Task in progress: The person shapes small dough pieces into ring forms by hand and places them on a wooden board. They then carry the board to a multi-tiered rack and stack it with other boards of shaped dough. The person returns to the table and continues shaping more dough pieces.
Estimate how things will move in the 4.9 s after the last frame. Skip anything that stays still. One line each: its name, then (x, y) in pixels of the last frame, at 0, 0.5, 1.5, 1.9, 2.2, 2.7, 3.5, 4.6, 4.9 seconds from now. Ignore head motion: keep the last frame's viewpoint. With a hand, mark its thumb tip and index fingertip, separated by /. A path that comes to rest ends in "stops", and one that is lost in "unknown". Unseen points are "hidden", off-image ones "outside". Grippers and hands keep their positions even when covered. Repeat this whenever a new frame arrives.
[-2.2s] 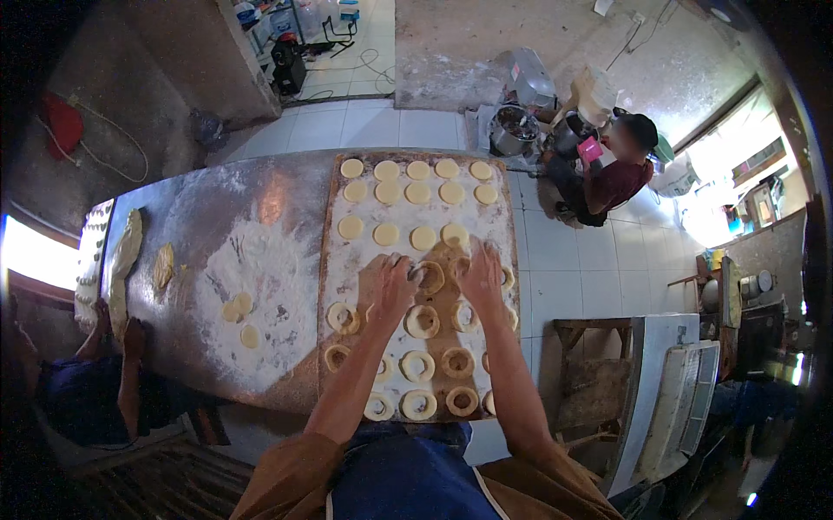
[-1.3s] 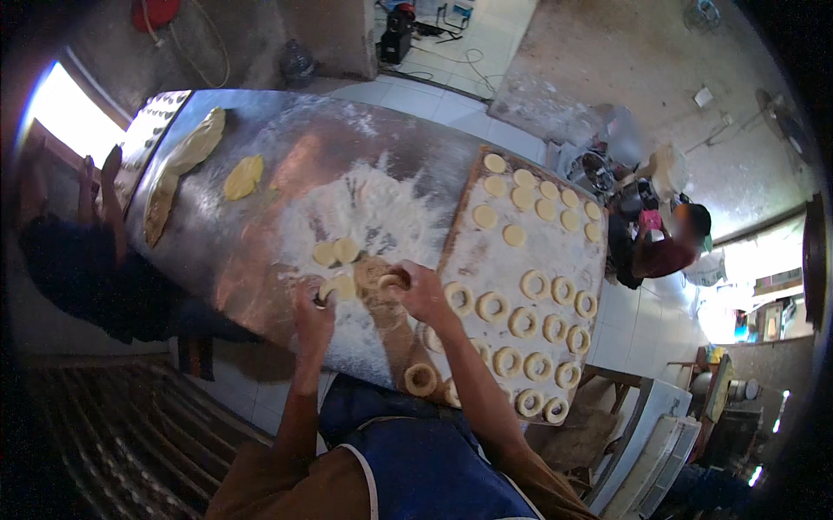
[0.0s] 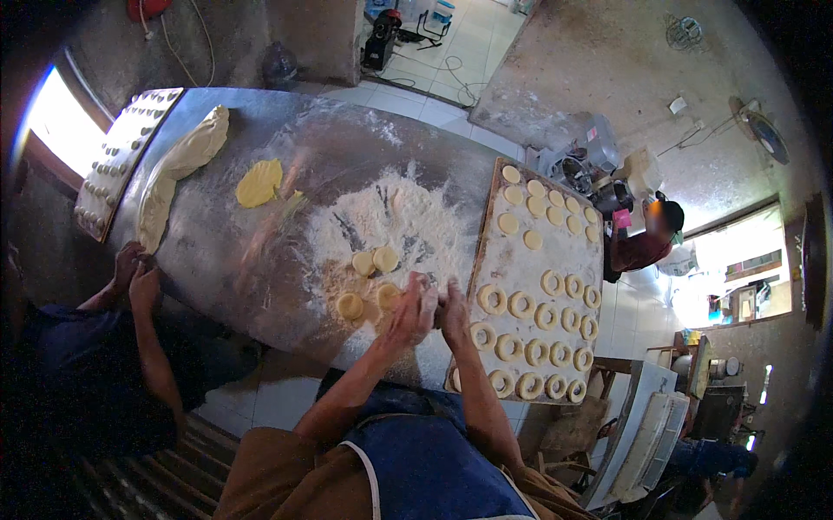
dough piece shaped into a ring: (435, 299) (467, 302) (527, 285) (528, 274) stops
dough piece shaped into a ring: (532, 239) (532, 239) (532, 239) (532, 239) (522, 241) (409, 276) (410, 298) (477, 300) (495, 298)
left hand: (424, 293)/(423, 288) (444, 276)/(455, 289) (516, 265)/(514, 274) (511, 268)/(506, 253) (510, 270)/(502, 252) (360, 280)/(352, 277) (404, 298)/(406, 278) (454, 275)/(465, 286) (470, 274)/(477, 274)
right hand: (452, 282)/(428, 304) (484, 282)/(464, 297) (544, 284)/(539, 287) (534, 274)/(545, 256) (520, 241)/(527, 230) (413, 275)/(417, 263) (419, 297)/(417, 278) (495, 283)/(474, 296) (516, 285)/(498, 302)

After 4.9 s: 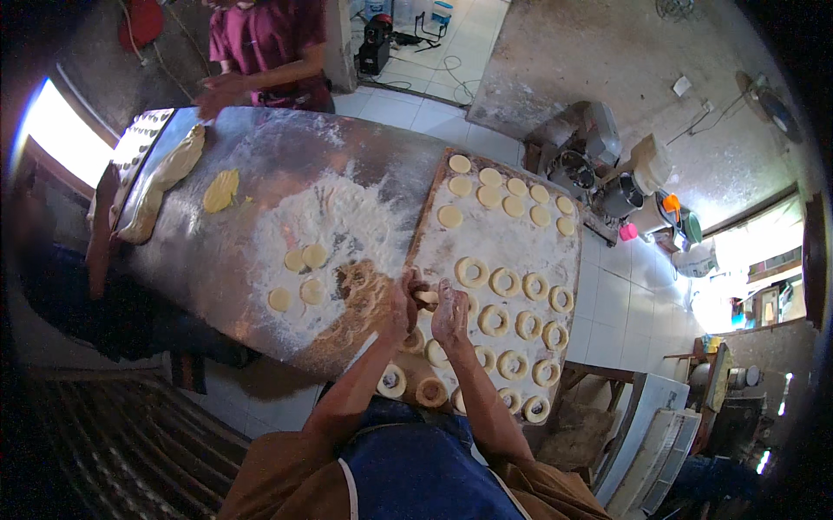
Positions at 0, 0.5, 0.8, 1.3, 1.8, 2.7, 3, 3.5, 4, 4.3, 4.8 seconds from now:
dough piece shaped into a ring: (427, 298) (438, 258) stops
dough piece shaped into a ring: (449, 217) (449, 217) (446, 215) (363, 256) (329, 272) (354, 284) (381, 285) (431, 275) (452, 219) (440, 223) (437, 220)
dough piece shaped into a ring: (315, 256) (315, 256) (315, 256) (315, 256) (315, 256) (315, 256) (315, 256) (315, 256) (315, 256) (315, 256) (297, 247)
left hand: (407, 272)/(419, 273) (420, 243)/(412, 228) (431, 255)/(423, 236) (339, 287)/(336, 283) (339, 276)/(341, 266) (345, 264)/(352, 278) (383, 264)/(390, 271) (407, 253)/(416, 261) (420, 207)/(426, 217) (426, 221)/(418, 208) (320, 255)/(309, 239)
right hand: (442, 283)/(430, 302) (457, 260)/(470, 236) (441, 223)/(454, 203) (372, 250)/(378, 239) (348, 278)/(364, 256) (378, 264)/(362, 287) (399, 266)/(380, 288) (448, 259)/(435, 281) (445, 228)/(449, 219) (446, 257)/(468, 228) (416, 254)/(423, 241)

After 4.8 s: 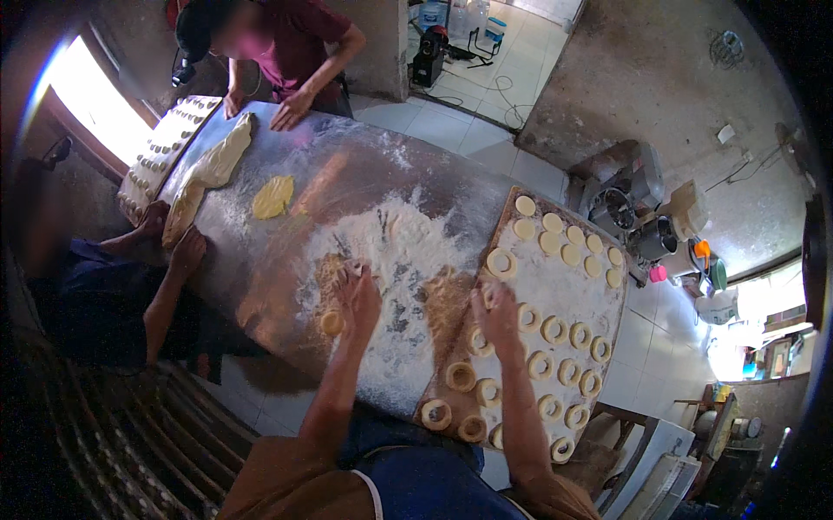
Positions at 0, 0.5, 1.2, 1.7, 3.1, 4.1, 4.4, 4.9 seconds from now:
dough piece shaped into a ring: (355, 272) (379, 297) (385, 315) (426, 318) (540, 285) stops
dough piece shaped into a ring: (369, 320) (369, 320) (369, 320) (369, 320) (373, 320) (375, 327) (388, 327) (428, 330)
left hand: (376, 281)/(368, 264) (374, 301)/(375, 292) (371, 300)/(375, 290) (405, 292)/(422, 304) (412, 328)/(404, 310) (369, 335)/(369, 311) (379, 319)/(382, 309) (418, 307)/(428, 317)
right hand: (476, 295)/(484, 282) (382, 303)/(391, 284) (430, 293)/(401, 304) (451, 300)/(428, 309) (541, 300)/(547, 292) (389, 311)/(383, 300) (415, 305)/(394, 329) (451, 318)/(433, 328)

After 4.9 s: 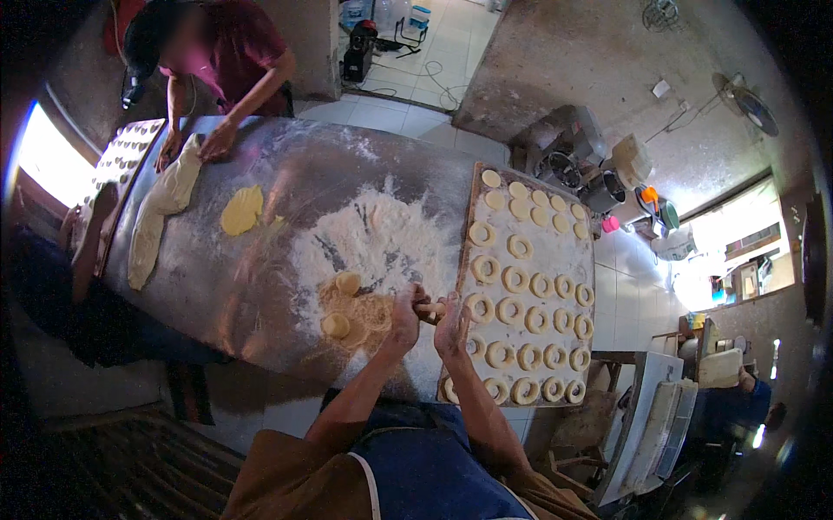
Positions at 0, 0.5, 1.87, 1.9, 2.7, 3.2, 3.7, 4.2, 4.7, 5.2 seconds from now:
dough piece shaped into a ring: (431, 309) (478, 308) (544, 252) stops
dough piece shaped into a ring: (336, 325) (336, 325) (334, 331) (334, 330) (416, 302) (433, 310) (486, 303) (550, 290) (586, 270) (582, 265)
left hand: (414, 290)/(425, 298) (463, 284)/(471, 286) (329, 331)/(311, 320) (335, 329)/(317, 318) (408, 297)/(412, 287) (417, 296)/(416, 290) (459, 281)/(472, 281) (528, 266)/(532, 272) (579, 254)/(572, 250) (572, 262)/(567, 244)
right hand: (451, 292)/(433, 307) (496, 289)/(478, 303) (468, 302)/(472, 283) (454, 307)/(456, 288) (419, 305)/(427, 275) (454, 281)/(435, 294) (499, 287)/(486, 308) (568, 278)/(544, 295) (593, 269)/(587, 273) (580, 271)/(592, 262)

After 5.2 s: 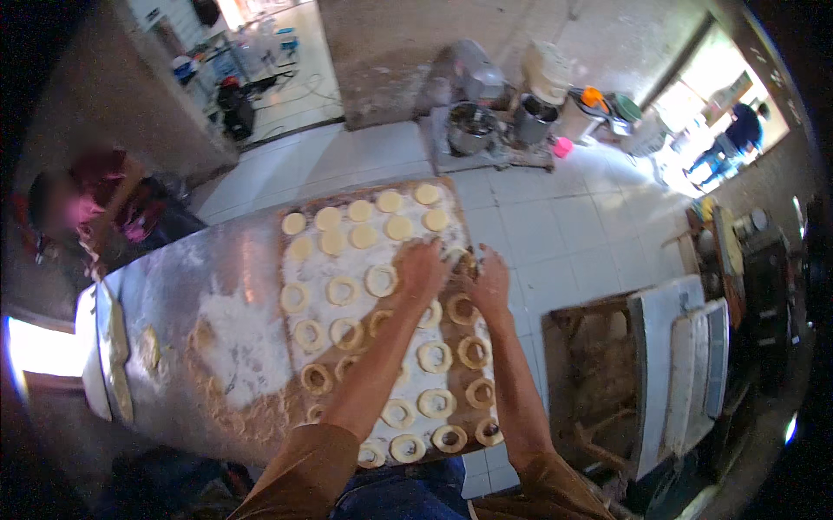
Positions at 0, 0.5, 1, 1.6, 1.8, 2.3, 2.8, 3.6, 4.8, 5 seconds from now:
dough piece shaped into a ring: (217, 386) (217, 386) (217, 386) (217, 386) (222, 387) (213, 407) (210, 418) (238, 406) (424, 262) (417, 270)
left hand: (446, 262)/(432, 242) (346, 320)/(338, 301) (338, 291)/(340, 276) (231, 383)/(215, 381) (236, 383)/(223, 374) (222, 399)/(223, 387) (218, 417)/(207, 394) (230, 380)/(244, 384) (405, 248)/(398, 246) (411, 261)/(398, 248)
right hand: (461, 270)/(479, 248) (381, 305)/(379, 280) (376, 308)/(377, 284) (354, 366)/(349, 352) (284, 390)/(277, 375) (226, 400)/(224, 383) (219, 388)/(220, 383) (238, 382)/(248, 394) (427, 278)/(438, 262) (437, 275)/(461, 244)

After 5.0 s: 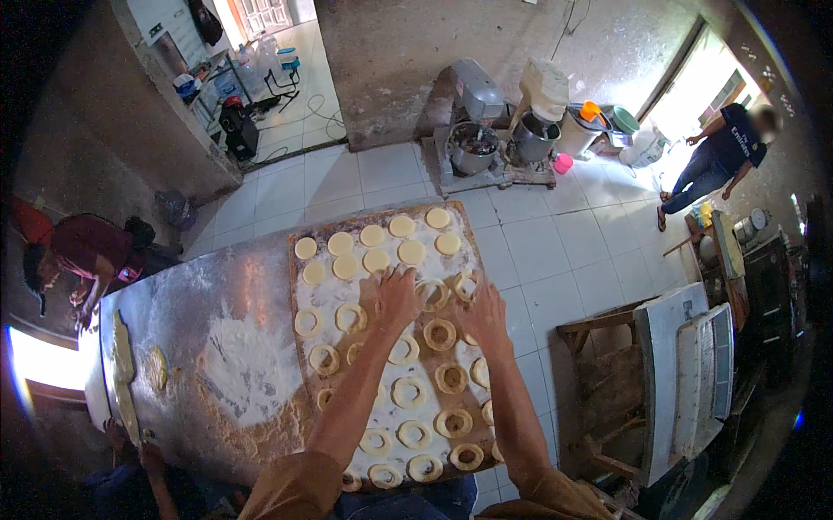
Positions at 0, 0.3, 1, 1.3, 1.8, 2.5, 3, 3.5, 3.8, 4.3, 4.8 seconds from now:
round dough piece: (448, 243) (451, 243) (309, 408) (258, 418) (248, 420) (233, 422) (219, 427) (236, 436) (257, 426) (335, 387) (430, 314)
flat dough disc: (411, 252) (411, 252) (264, 420) (240, 434) stops
left hand: (423, 284)/(410, 271) (418, 268)/(404, 256) (279, 420)/(270, 409) (247, 422)/(231, 412) (261, 395)/(254, 387) (231, 406)/(231, 401) (234, 425)/(235, 413) (240, 429)/(234, 415) (254, 406)/(264, 411) (325, 364)/(338, 365) (418, 294)/(422, 301)
right hand: (450, 297)/(473, 266) (444, 250)/(449, 231) (323, 408)/(317, 391) (269, 404)/(270, 395) (292, 406)/(295, 405) (261, 416)/(263, 408) (241, 422)/(242, 406) (257, 403)/(266, 421) (268, 403)/(280, 416) (349, 370)/(352, 380) (431, 302)/(433, 320)

